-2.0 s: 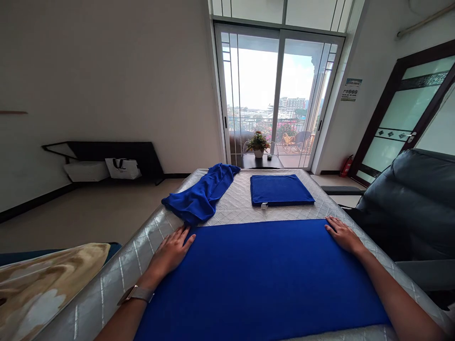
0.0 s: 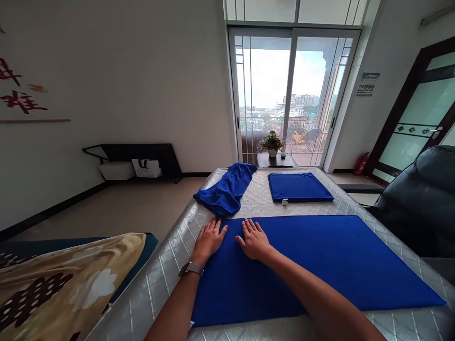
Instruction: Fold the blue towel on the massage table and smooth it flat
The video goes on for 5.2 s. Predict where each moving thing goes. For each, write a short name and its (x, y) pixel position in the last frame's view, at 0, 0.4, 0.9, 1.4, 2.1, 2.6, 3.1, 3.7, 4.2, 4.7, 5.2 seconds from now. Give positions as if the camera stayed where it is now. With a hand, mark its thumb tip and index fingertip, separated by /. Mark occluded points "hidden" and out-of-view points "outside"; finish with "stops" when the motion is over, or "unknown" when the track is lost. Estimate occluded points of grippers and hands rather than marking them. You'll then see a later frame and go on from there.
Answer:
left hand: (225, 227)/(220, 218) (224, 227)/(220, 218) (222, 227)/(218, 219) (222, 226)/(217, 218) (226, 223)/(222, 217) (233, 228)/(229, 219) (232, 228)/(229, 218) (232, 230)/(228, 218) (234, 230)/(228, 217) (234, 229)/(229, 218) (231, 227)/(228, 218)
right hand: (236, 234)/(243, 221) (277, 227)/(281, 217) (344, 222)/(347, 214) stops

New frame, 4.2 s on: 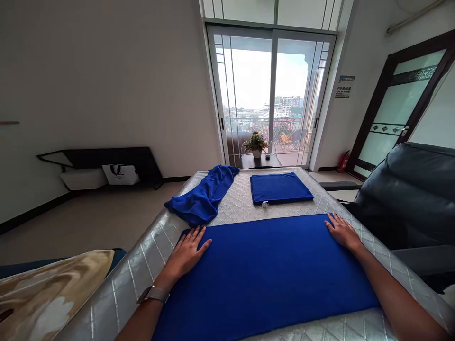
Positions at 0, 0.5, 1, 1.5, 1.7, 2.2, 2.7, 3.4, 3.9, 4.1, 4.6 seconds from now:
right hand: (326, 222)/(328, 214) (326, 222)/(328, 214) (326, 222)/(328, 214) (326, 222)/(329, 214) (327, 222)/(329, 214) (317, 222)/(317, 214) (230, 248)/(236, 230) (325, 222)/(329, 213) (324, 221)/(328, 214) (281, 231)/(286, 218) (217, 274)/(230, 247)

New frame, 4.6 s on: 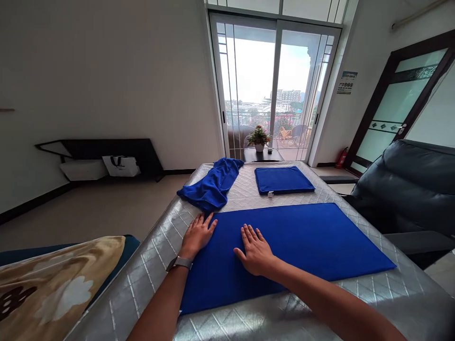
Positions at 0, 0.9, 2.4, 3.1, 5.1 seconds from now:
right hand: (233, 248)/(241, 229) (338, 227)/(344, 218) (308, 255)/(309, 235) (360, 247)/(360, 234) (332, 207)/(329, 202)

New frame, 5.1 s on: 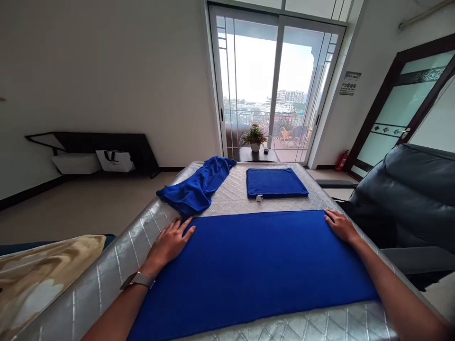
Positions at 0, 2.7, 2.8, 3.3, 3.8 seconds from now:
blue towel: (257, 263) (239, 256) (235, 257) (222, 275) (195, 283)
right hand: (326, 217)/(324, 210) (307, 202)/(312, 201) (298, 200)/(303, 200) (214, 202)/(214, 200) (174, 219)/(171, 219)

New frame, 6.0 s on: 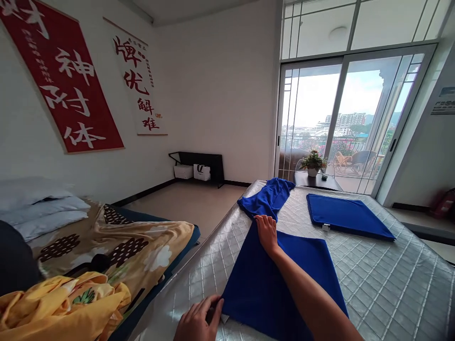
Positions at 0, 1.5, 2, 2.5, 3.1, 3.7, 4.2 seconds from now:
blue towel: (281, 282) (385, 237) (388, 263) (387, 231) (431, 270) (450, 260) (407, 241)
left hand: (223, 300)/(223, 300) (312, 185)/(298, 179) (307, 183)/(296, 179) (324, 194)/(316, 185) (411, 245)/(435, 254) outside outside
right hand: (258, 220)/(254, 217) outside outside outside outside (452, 197)/(453, 183) (384, 186)/(380, 172)

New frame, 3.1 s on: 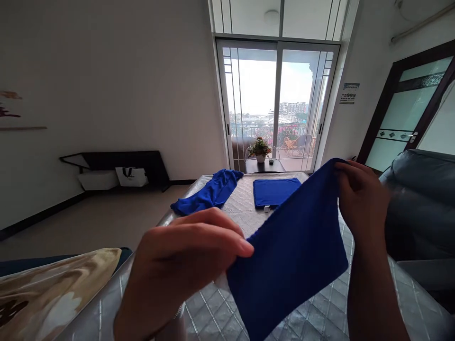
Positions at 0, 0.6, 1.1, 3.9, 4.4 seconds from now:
blue towel: (295, 251) (318, 229) (299, 218) (283, 323) (275, 219)
left hand: (244, 251)/(256, 259) (338, 290)/(359, 270) (326, 262)/(322, 239) (187, 233)/(184, 229) (200, 223)/(201, 221)
right hand: (338, 171)/(332, 165) (329, 172)/(331, 160) (293, 169)/(291, 156) (387, 241)/(381, 233) (351, 224)/(348, 214)

